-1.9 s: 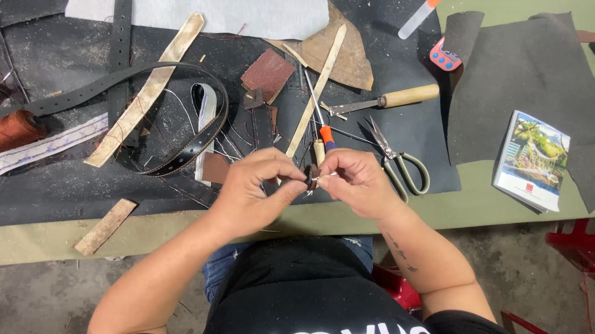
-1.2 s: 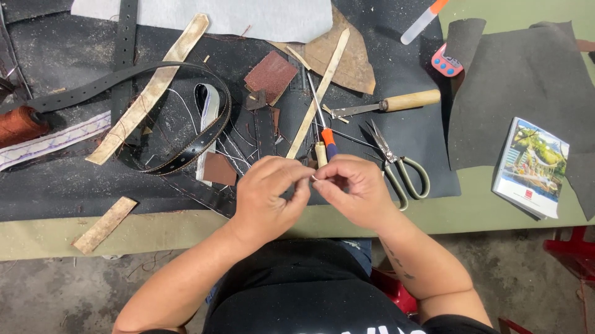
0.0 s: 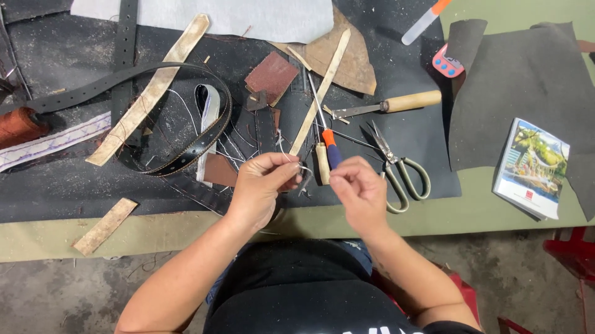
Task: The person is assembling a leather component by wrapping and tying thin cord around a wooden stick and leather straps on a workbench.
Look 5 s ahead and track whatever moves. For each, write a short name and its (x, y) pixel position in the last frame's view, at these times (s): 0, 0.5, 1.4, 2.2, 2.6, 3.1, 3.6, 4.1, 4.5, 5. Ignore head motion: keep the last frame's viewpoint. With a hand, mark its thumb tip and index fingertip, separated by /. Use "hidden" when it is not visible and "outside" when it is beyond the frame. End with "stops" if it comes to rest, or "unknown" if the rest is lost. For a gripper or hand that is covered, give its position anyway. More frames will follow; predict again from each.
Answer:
small leather loop with white cord: (297, 173) (309, 169) (312, 169) (309, 169) (309, 169) (309, 167) (311, 169) (310, 169) (310, 170) (316, 168)
left hand: (299, 165)/(298, 159) (307, 170)/(305, 164) (300, 171)/(309, 167) (299, 170)/(306, 166) (301, 170)/(307, 172) (300, 167)/(303, 170) (299, 167)/(311, 167) (300, 166)/(309, 168) (299, 167)/(305, 171) (313, 172)/(318, 169)
right hand: (331, 175)/(329, 174) (316, 168)/(312, 162) (316, 166)/(321, 161) (313, 171)/(313, 169) (315, 173)/(314, 169) (316, 172)/(321, 166) (313, 172)/(315, 171) (316, 169)/(308, 170) (315, 171)/(309, 172) (321, 169)/(313, 172)

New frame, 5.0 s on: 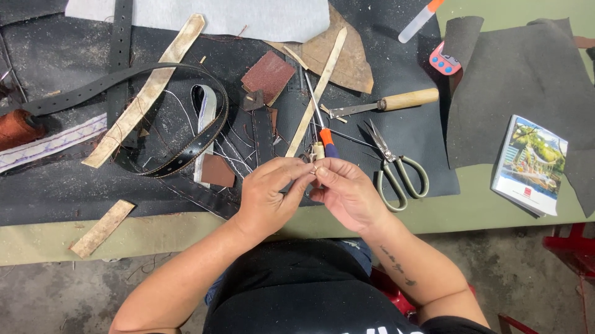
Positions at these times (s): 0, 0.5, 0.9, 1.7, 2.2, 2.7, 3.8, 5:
small leather loop with white cord: (312, 167) (311, 168) (307, 167) (303, 169) (321, 171) (305, 179) (285, 179) (281, 178)
left hand: (309, 171)/(315, 168) (300, 166)/(303, 172) (287, 158)/(292, 168) (292, 162)/(294, 171) (298, 195)/(301, 201) (306, 177)/(304, 177) (274, 168)/(282, 181) (272, 162)/(275, 169)
right hand: (318, 168)/(310, 171) (318, 168)/(313, 170) (319, 164)/(317, 164) (310, 175)/(316, 176) (312, 173)/(318, 175) (306, 184)/(312, 185) (300, 203)/(302, 204) (299, 204)/(299, 209)

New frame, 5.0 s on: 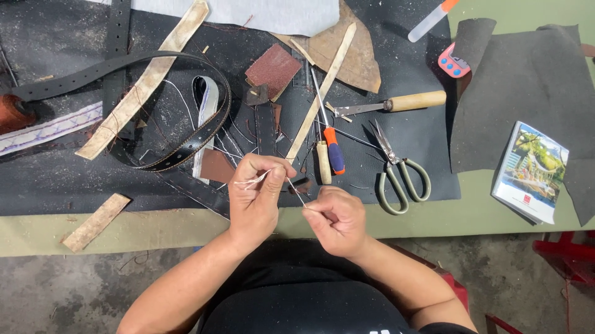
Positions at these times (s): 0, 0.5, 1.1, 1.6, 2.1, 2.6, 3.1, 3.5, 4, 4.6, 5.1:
small leather loop with white cord: (287, 180) (289, 181) (311, 182) (312, 181) (306, 176) (309, 169) (312, 177) (317, 186) (317, 183) (313, 190) (308, 190)
left hand: (279, 164)/(282, 171) (277, 160)/(278, 168) (306, 176)/(304, 183) (305, 182)/(304, 181) (304, 182)/(305, 178) (304, 167)/(306, 166) (307, 176)/(308, 172) (307, 192)/(311, 186) (302, 180)/(306, 185) (301, 193)/(307, 192) (301, 196)/(308, 196)
right hand: (305, 207)/(305, 212) (304, 205)/(305, 207) (338, 173)/(337, 176) (322, 183)/(324, 182) (316, 178)/(315, 174) (314, 180)/(322, 159) (312, 185)/(312, 185) (306, 192)/(309, 173) (309, 192)/(310, 172) (304, 201)/(305, 171) (310, 192)/(307, 182)

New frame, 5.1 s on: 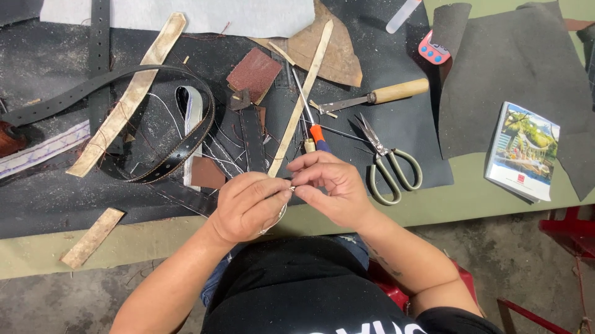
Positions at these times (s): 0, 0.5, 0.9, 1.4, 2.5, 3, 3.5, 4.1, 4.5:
small leather loop with white cord: (292, 188) (295, 181) (294, 179) (293, 174) (292, 163) (292, 164) (291, 166) stops
left hand: (284, 194)/(291, 194) (292, 182)/(287, 183) (293, 184)/(295, 187) (287, 179)/(295, 178) (291, 163)/(286, 161) (290, 167)/(283, 165) (286, 167)/(287, 163) (286, 174)/(292, 174) (281, 166)/(285, 167)
right hand: (294, 191)/(291, 181) (303, 178)/(303, 177) (301, 183)/(302, 185) (297, 180)/(298, 170) (315, 171)/(312, 178) (293, 182)/(303, 159) (301, 176)/(303, 177) (304, 166)/(302, 172) (308, 170)/(307, 175)

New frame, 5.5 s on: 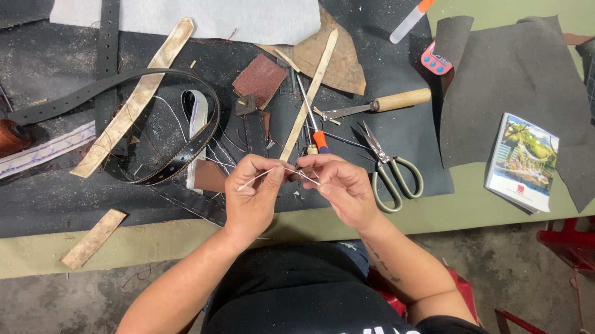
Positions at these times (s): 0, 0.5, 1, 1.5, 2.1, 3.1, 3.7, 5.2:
metal scissors with gray-green handles: (387, 162) (387, 162) (387, 162) (387, 162) (387, 162) (386, 162) (389, 168) (350, 186)
small leather loop with white cord: (297, 173) (293, 175) (298, 173) (301, 180) (311, 172) (235, 153) (238, 157) (298, 163)
left hand: (281, 166)/(282, 169) (276, 163)/(276, 168) (287, 178)/(288, 163) (303, 189)/(297, 183) (305, 186)/(299, 176) (232, 157)/(232, 156) (235, 159)/(236, 154) (292, 159)/(299, 159)
right hand: (319, 188)/(321, 193) (314, 189)/(320, 196) (315, 187)/(319, 192) (305, 194)/(305, 175) (325, 181)/(321, 156) (378, 182)/(388, 172) (390, 192)/(403, 177) (336, 198)/(332, 192)

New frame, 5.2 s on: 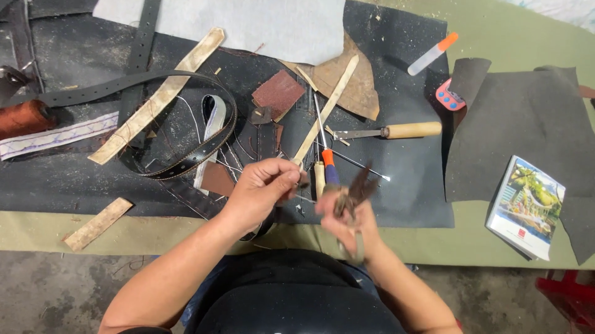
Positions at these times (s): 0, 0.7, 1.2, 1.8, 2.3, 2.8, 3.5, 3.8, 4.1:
metal scissors with gray-green handles: (350, 206) (344, 168) (324, 217) (320, 211) (319, 201) (320, 202) (323, 203) stops
small leather loop with white cord: (302, 177) (301, 180) (279, 152) (291, 160) (300, 163) (302, 165) (305, 169) (305, 169) (307, 173)
left hand: (297, 173)/(304, 173) (289, 165)/(298, 174) (268, 147)/(274, 155) (284, 155)/(288, 166) (292, 162)/(294, 171) (295, 163)/(295, 173) (299, 162)/(304, 176) (298, 162)/(302, 177) (303, 167)/(305, 179)
right hand: (334, 216)/(331, 210) (312, 183)/(315, 175) (365, 260)/(305, 231) (355, 246)/(299, 222) (345, 247)/(295, 206) (347, 246)/(299, 207) (316, 200)/(311, 214) (314, 208)/(310, 215) (320, 198)/(308, 210)

